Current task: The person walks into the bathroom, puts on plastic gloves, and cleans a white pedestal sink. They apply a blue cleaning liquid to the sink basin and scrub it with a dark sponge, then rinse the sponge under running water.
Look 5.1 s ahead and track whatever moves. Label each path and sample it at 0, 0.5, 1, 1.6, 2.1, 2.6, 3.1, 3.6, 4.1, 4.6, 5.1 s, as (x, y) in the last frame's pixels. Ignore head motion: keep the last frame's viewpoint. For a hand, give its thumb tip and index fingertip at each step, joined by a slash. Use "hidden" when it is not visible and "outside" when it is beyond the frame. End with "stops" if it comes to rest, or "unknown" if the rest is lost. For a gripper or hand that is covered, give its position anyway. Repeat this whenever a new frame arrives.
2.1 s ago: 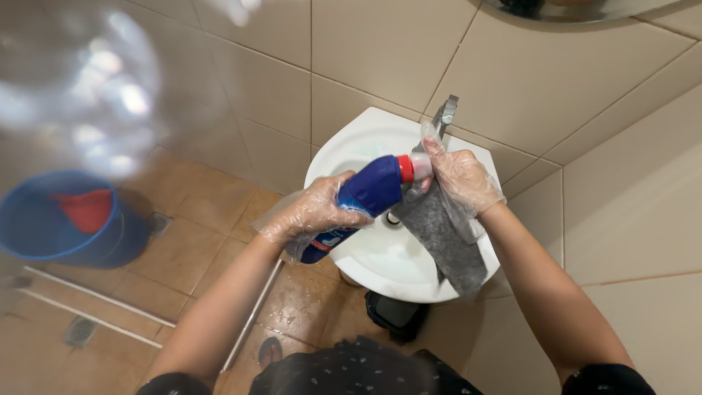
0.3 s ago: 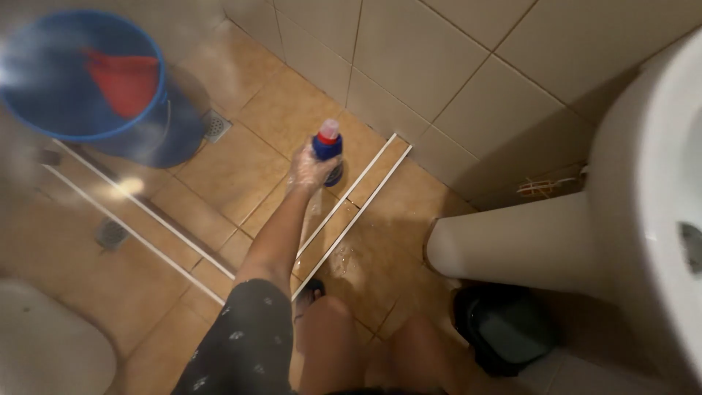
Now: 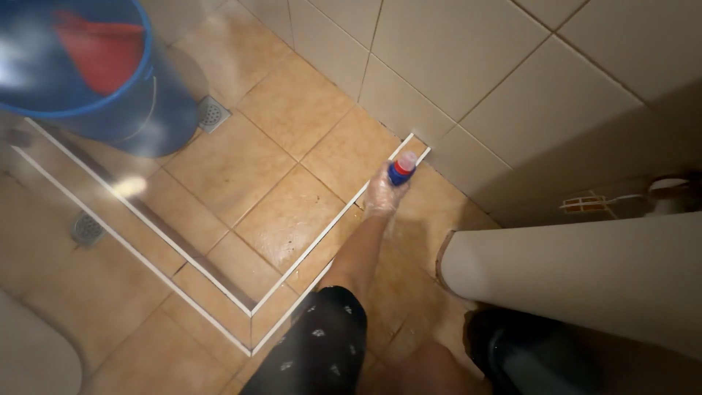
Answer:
blue cleaner bottle with red cap: (398, 176) (382, 182) (391, 203) stops
left hand: (409, 178)/(395, 162) (390, 190)/(379, 169) (376, 237)/(345, 228) unknown

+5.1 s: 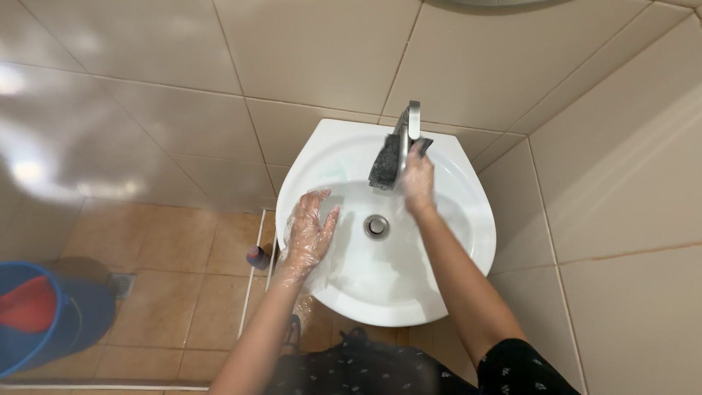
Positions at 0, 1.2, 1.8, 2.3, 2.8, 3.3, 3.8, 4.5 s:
dark gray scouring pad: (395, 161) (389, 179) (397, 130) (388, 133) (395, 102) (421, 111) (422, 126) (373, 156)
left hand: (336, 211)/(326, 192) (331, 218)/(323, 205) (314, 223)/(304, 209) (310, 219)/(300, 206) (297, 220)/(289, 207) (280, 226)/(273, 211) (269, 228)/(261, 213) (264, 222)/(258, 209)
right hand: (415, 147)/(404, 159) (393, 161)/(390, 165) (425, 110)/(409, 111) (413, 115)/(397, 124) (378, 128)/(371, 123) (405, 146)/(402, 138) (401, 144)/(404, 134) (369, 175)/(363, 154)

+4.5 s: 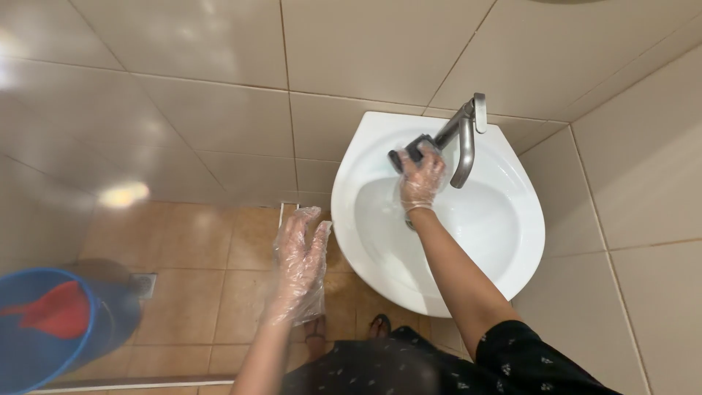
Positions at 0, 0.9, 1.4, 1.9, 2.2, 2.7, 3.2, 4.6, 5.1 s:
dark gray scouring pad: (414, 154) (368, 163) (384, 157) (396, 129) (354, 178) (421, 159) (477, 166) (502, 158) (507, 157)
left hand: (326, 225)/(318, 212) (333, 230)/(324, 214) (329, 227)/(321, 212) (320, 230)/(310, 216) (317, 228)/(306, 214) (326, 232)/(317, 220) (337, 237)/(326, 226) (398, 236)/(384, 225) (391, 244)/(378, 233)
right hand: (408, 174)/(403, 152) (360, 182)/(362, 161) (383, 174)/(370, 157) (375, 148)/(368, 126) (356, 198)/(341, 178) (405, 174)/(400, 154) (468, 179)/(462, 164) (505, 175)/(482, 157) (507, 176)/(487, 154)

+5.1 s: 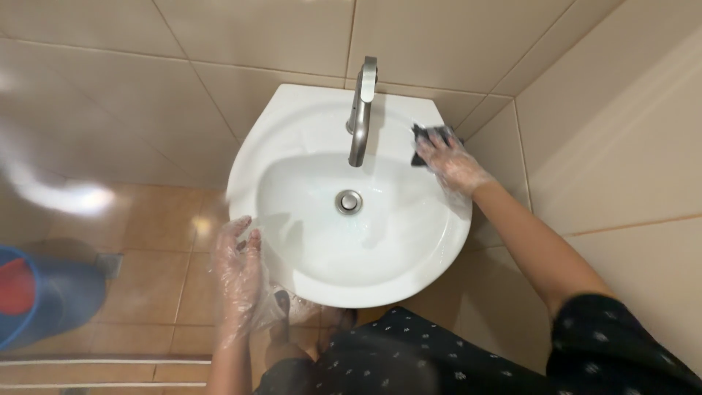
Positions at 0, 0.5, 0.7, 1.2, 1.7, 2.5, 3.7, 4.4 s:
dark gray scouring pad: (433, 146) (435, 221) (410, 267) (273, 279) (232, 197) (292, 208) (304, 301) (278, 251)
left hand: (257, 233)/(249, 221) (257, 224)/(252, 211) (253, 217)/(248, 204) (160, 218)/(159, 203) (83, 238)/(80, 223) (281, 302)/(267, 270) (182, 253)/(186, 244) (166, 238)/(168, 232)
right hand: (435, 167)/(412, 142) (441, 261)/(420, 237) (411, 293)/(391, 267) (278, 306)/(255, 279) (239, 207)/(215, 189) (321, 209)/(313, 196) (303, 312)/(289, 285) (284, 271)/(290, 265)

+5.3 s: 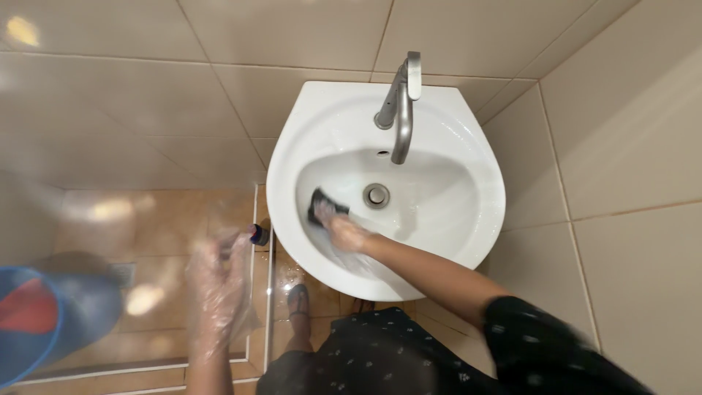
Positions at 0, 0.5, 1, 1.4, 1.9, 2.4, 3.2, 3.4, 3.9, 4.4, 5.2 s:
dark gray scouring pad: (326, 210) (324, 186) (409, 184) (375, 202) (389, 196) (363, 203) (378, 197) (371, 219) (395, 189) (359, 205) (386, 202)
left hand: (244, 241)/(239, 237) (267, 228)/(263, 220) (270, 224)/(266, 220) (262, 229)/(257, 224) (265, 226)/(261, 222) (260, 225)/(257, 219) (265, 227)/(261, 222) (267, 228)/(263, 222) (269, 231)/(268, 229) (272, 233)/(269, 225) (274, 243)/(267, 234)
right hand: (335, 230)/(320, 210) (319, 202)/(314, 187) (406, 204)/(400, 183) (388, 220)/(367, 206) (392, 213)/(377, 193) (379, 208)/(370, 194) (376, 210)/(368, 197) (375, 216)/(363, 201) (394, 202)/(385, 186) (377, 217)/(357, 207) (390, 209)/(373, 196)

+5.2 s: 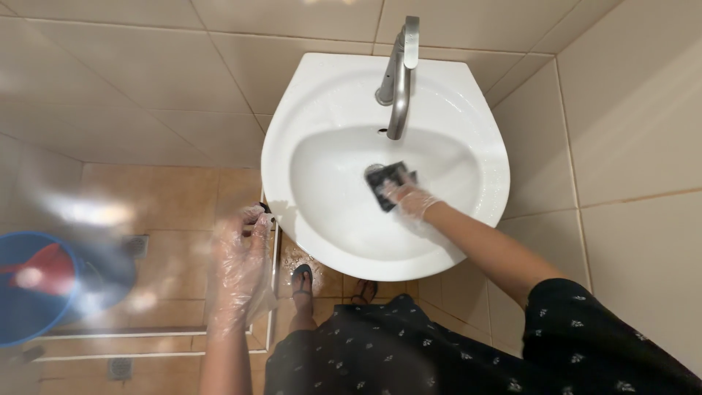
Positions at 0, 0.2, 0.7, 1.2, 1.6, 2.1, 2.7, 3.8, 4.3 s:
dark gray scouring pad: (391, 185) (364, 174) (369, 173) (363, 174) (376, 185) (395, 171) (333, 211) (356, 180) (428, 170)
left hand: (266, 221)/(260, 212) (267, 225)/(261, 216) (264, 227)/(260, 220) (262, 228)/(258, 220) (257, 227)/(252, 220) (249, 230)/(243, 224) (244, 230)/(240, 222) (256, 218)/(253, 209) (258, 212)/(254, 206)
right hand: (394, 193)/(377, 180) (371, 191)/(354, 174) (368, 192)/(361, 172) (363, 194)/(358, 182) (376, 189)/(369, 175) (390, 191)/(384, 174) (352, 217)/(327, 212) (369, 197)/(346, 182) (440, 181)/(420, 177)

